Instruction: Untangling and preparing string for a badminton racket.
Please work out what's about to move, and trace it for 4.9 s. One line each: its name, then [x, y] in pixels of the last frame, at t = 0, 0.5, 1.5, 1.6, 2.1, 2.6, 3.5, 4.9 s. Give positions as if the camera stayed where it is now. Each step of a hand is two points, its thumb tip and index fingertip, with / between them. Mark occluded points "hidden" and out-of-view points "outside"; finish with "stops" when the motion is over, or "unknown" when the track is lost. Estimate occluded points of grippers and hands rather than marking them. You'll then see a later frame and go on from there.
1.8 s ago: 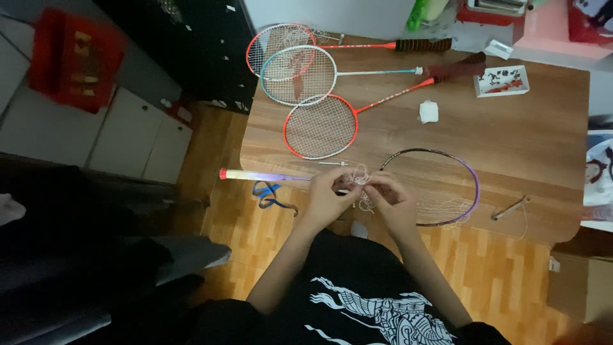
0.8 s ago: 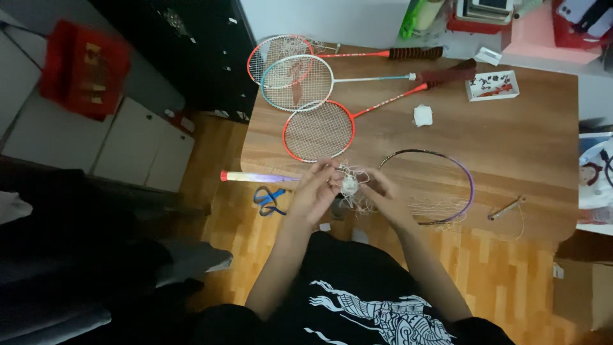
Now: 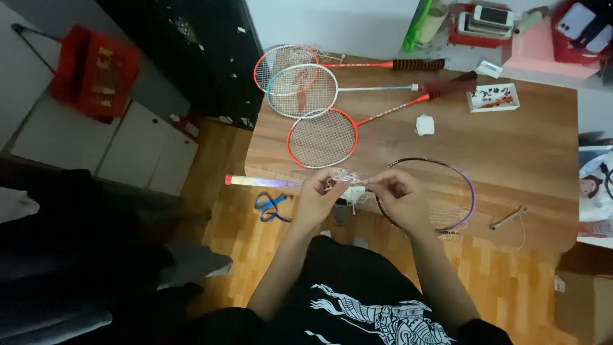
tangled white string bundle: [349, 184] [354, 186] [355, 184] [355, 185] [355, 184] [355, 186] [349, 188] [373, 205]
left hand: [348, 185]/[346, 179] [348, 183]/[348, 183] [359, 184]/[358, 183] [355, 182]/[356, 182] [360, 179]/[358, 184] [360, 180]/[359, 181] [355, 192]/[354, 189] [374, 202]/[372, 202]
right hand: [368, 187]/[372, 179] [380, 186]/[388, 182] [373, 183]/[383, 175] [372, 183]/[378, 173] [371, 182]/[373, 177] [370, 188]/[372, 184] [360, 188]/[359, 186] [380, 197]/[383, 196]

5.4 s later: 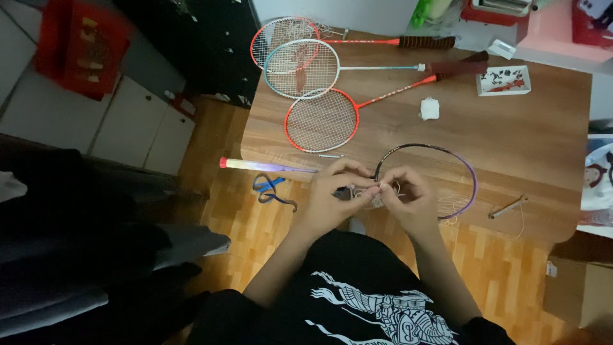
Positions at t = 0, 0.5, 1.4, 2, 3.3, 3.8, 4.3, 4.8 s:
tangled white string bundle: [374, 196] [375, 199] [371, 194] [366, 193] [352, 183] [378, 174] [360, 173] [361, 171]
left hand: [376, 194]/[373, 186] [370, 198]/[369, 190] [366, 193]/[347, 193] [365, 181]/[350, 184] [342, 156]/[336, 169] [377, 179]/[364, 182] [359, 164]/[340, 165] [365, 176]/[353, 161]
right hand: [383, 186]/[385, 183] [379, 191]/[380, 187] [376, 183]/[373, 187] [368, 193]/[366, 172] [348, 196]/[358, 190] [381, 165]/[394, 184] [370, 177]/[379, 169] [368, 176]/[372, 168]

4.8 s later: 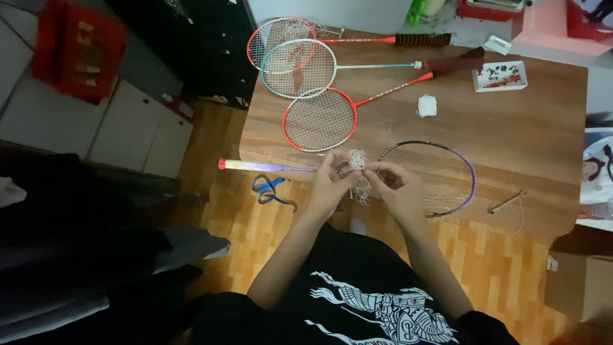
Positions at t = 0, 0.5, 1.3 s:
tangled white string bundle: [358, 170] [345, 179] [343, 168]
left hand: [363, 174]/[350, 159] [354, 176]/[346, 166] [341, 170]/[340, 157]
right hand: [365, 174]/[369, 166] [377, 172]/[372, 163] [352, 181]/[351, 176]

